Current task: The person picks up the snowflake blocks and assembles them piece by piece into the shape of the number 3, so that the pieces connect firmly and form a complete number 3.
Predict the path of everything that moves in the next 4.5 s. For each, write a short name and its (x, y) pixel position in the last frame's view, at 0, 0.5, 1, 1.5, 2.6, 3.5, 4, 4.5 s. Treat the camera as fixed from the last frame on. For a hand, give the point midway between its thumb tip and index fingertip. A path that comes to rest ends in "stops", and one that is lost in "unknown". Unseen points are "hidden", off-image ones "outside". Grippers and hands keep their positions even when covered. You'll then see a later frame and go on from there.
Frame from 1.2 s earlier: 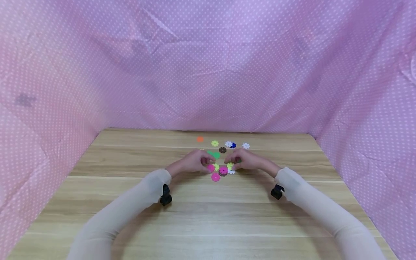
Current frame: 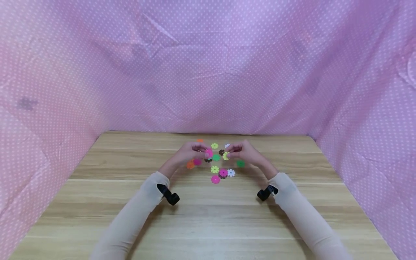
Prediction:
pink snowflake block: (209, 153) (208, 144) (210, 142) (211, 142) (210, 144) (204, 144) stops
yellow snowflake block: (226, 155) (221, 144) (220, 141) (219, 142) (215, 146) (208, 144) stops
left hand: (208, 154) (207, 145) (208, 141) (209, 142) (209, 144) (202, 144) stops
right hand: (225, 156) (222, 144) (220, 140) (218, 142) (216, 145) (217, 146) (221, 171) (221, 174)

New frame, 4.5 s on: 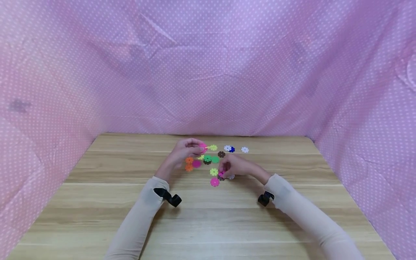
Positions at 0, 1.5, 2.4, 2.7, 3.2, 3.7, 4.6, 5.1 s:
pink snowflake block: (203, 147) (203, 148) (204, 148) (204, 148) (204, 147) (205, 147) (201, 156) (201, 155)
pink snowflake block: (222, 174) (219, 148) (218, 150) (217, 150) (218, 149) (217, 147) (212, 149) (211, 146)
right hand: (220, 176) (219, 146) (216, 148) (216, 148) (216, 147) (215, 146) (214, 154) (225, 171)

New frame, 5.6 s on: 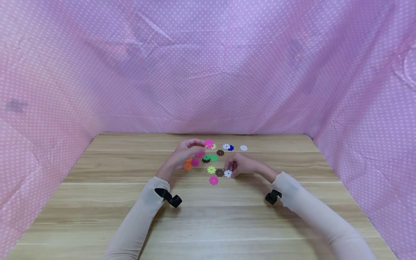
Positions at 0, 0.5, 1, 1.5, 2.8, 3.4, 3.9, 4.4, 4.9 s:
white snowflake block: (228, 173) (228, 174) (225, 161) (218, 141) (217, 142) (215, 142) (215, 143) (213, 145) (206, 146)
right hand: (227, 176) (228, 175) (223, 160) (219, 142) (218, 143) (216, 143) (216, 144) (214, 146) (215, 151)

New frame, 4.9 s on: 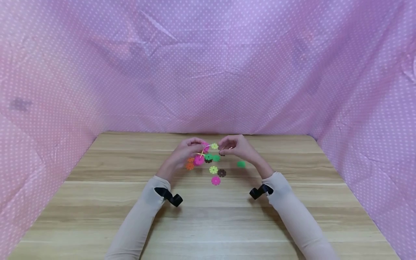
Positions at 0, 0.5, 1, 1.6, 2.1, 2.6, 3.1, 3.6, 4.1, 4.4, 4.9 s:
brown snowflake block: (222, 173) (222, 173) (221, 173) (222, 170) (223, 146) (219, 141) (218, 142) stops
right hand: (217, 151) (220, 172) (218, 175) (222, 171) (223, 146) (219, 139) (217, 141) stops

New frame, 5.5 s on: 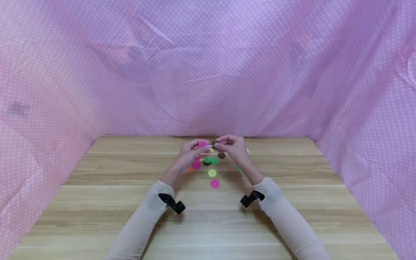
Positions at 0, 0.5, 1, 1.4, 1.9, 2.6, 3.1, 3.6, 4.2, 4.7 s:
pink snowflake block: (202, 144) (198, 147) (194, 146) (195, 147) (195, 147) (199, 153) (198, 152) (198, 152) hidden hidden
pink snowflake block: (215, 183) (215, 183) (215, 183) (216, 185) (216, 185) (218, 171) (217, 144) stops
right hand: (214, 144) (213, 148) (214, 182) (214, 188) (214, 188) (216, 171) (216, 144) stops

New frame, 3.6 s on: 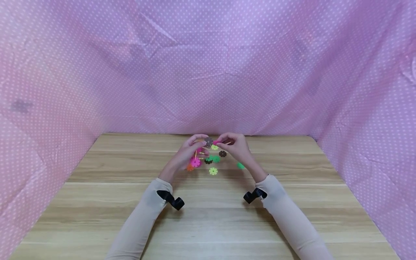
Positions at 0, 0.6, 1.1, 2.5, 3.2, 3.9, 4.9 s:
pink snowflake block: (217, 143) (216, 143) (217, 142) (211, 146) (210, 145) stops
green snowflake block: (240, 165) (240, 165) (240, 165) (240, 165) (239, 169) (220, 145) (215, 143)
right hand: (215, 143) (215, 143) (215, 141) (238, 167) (239, 171) (220, 145) (216, 142)

